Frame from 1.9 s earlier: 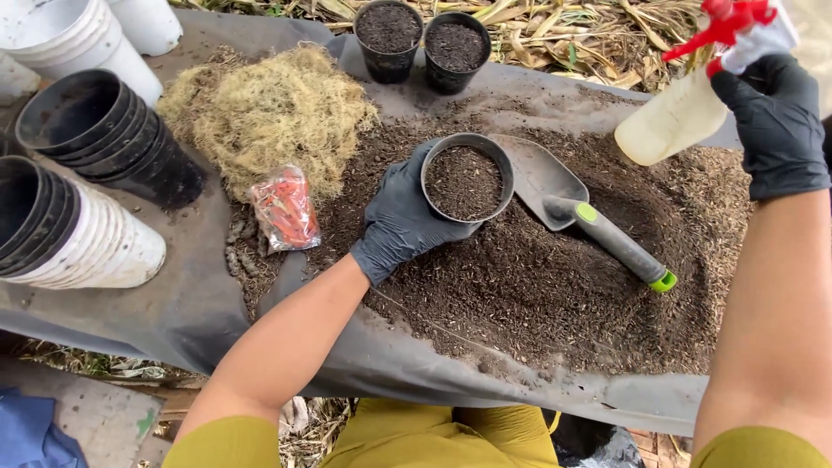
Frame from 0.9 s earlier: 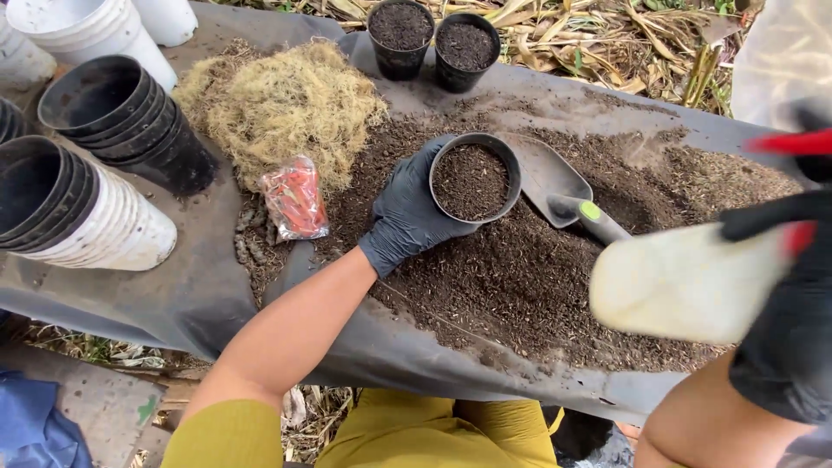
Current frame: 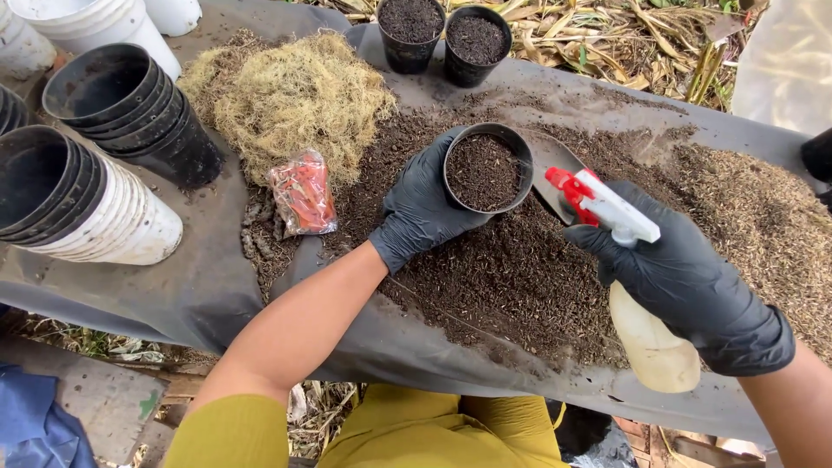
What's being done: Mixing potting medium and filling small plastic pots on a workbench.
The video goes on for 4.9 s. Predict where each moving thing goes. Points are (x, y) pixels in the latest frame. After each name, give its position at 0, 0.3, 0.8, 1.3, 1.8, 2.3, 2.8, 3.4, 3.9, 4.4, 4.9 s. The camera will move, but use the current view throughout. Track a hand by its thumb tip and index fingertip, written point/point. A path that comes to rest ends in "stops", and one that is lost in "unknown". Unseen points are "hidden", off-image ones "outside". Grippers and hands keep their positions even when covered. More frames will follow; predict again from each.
white spray bottle with red trigger: (637, 292) (630, 291) (600, 291) (589, 304) (615, 302) (619, 305) (610, 299) (610, 310) (677, 280) (694, 171) (703, 110)
small black pot of soil: (487, 170) (486, 171) (486, 169) (480, 162) (479, 163) (480, 164) (478, 163) (479, 163) (476, 162) (471, 154) (467, 154)
left hand: (496, 205)/(470, 130) (498, 206)/(470, 130) (499, 200)/(465, 130) (493, 194)/(452, 125) (496, 191)/(458, 124) (493, 195)/(457, 125) (500, 194)/(459, 122) (492, 196)/(454, 123) (492, 194)/(455, 122) (482, 186)/(454, 117) (488, 189)/(447, 114)
right hand: (569, 236)/(564, 186) (566, 224)/(560, 184) (523, 218)/(520, 171) (506, 238)/(520, 242) (549, 238)/(548, 197) (552, 237)/(549, 201) (551, 237)/(546, 187) (544, 250)/(542, 200) (673, 177)/(624, 155) unknown

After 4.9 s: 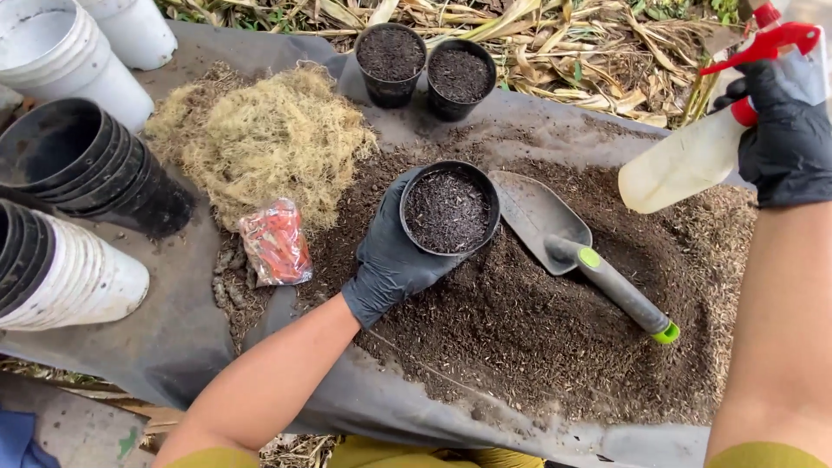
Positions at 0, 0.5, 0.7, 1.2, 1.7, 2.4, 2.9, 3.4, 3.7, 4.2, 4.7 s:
small black pot of soil: (450, 211) (451, 203) (450, 203) (517, 124) (529, 101) (525, 98) (526, 97) (527, 115) stops
trowel with gray and green handle: (580, 255) (580, 255) (580, 255) (580, 255) (580, 255) (580, 255) (580, 255) (580, 255) (577, 260) (641, 190) (593, 210)
left hand: (473, 246)/(428, 172) (474, 244)/(425, 169) (473, 241)/(419, 168) (458, 235)/(395, 160) (453, 226)/(403, 160) (450, 225)/(407, 164) (452, 226)/(407, 164) (438, 218)/(415, 172) (440, 226)/(437, 192) (458, 223)/(445, 152) (467, 173)/(456, 184)
right hand: (753, 65)/(759, 56) (653, 185)/(708, 155) (447, 274)/(496, 143) (495, 170)/(534, 88) (510, 117)/(541, 79) (502, 125)/(539, 70) (500, 120)/(539, 73) (573, 207)/(608, 181) (598, 286)/(612, 273) (664, 209)/(663, 175) (607, 225)/(605, 211)

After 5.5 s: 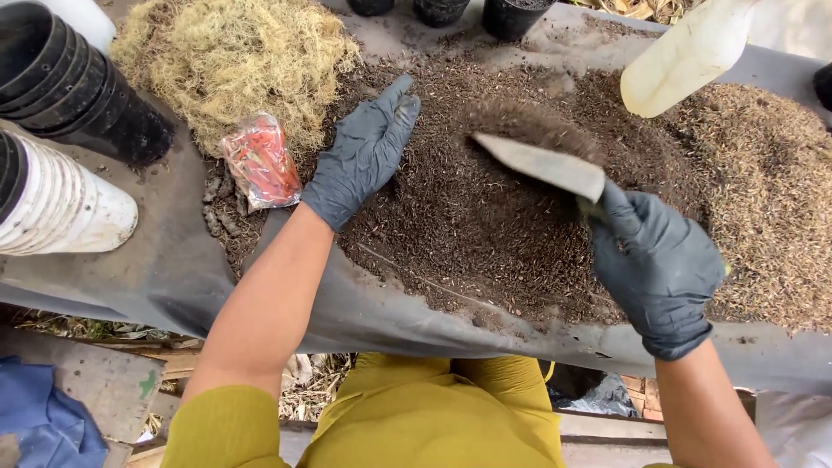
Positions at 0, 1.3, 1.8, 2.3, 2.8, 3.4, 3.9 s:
trowel with gray and green handle: (588, 190) (669, 229) (690, 227) (668, 113) (595, 100) (579, 69) (548, 76)
pile of dark potting mix: (507, 208) (498, 196) (508, 191) (512, 197) (501, 192) (498, 193) (492, 198)
left hand: (415, 102)/(408, 72) (409, 223)/(331, 146) (427, 187)/(342, 122) (417, 82)/(419, 54) (417, 89)/(413, 63) (395, 82)/(400, 45) (390, 78)/(401, 47)
right hand: (596, 210)/(600, 175) (649, 253)/(670, 234) (681, 244)/(691, 254) (673, 146)/(683, 150) (597, 117)/(597, 139) (589, 71)/(592, 88) (553, 98)/(553, 91)

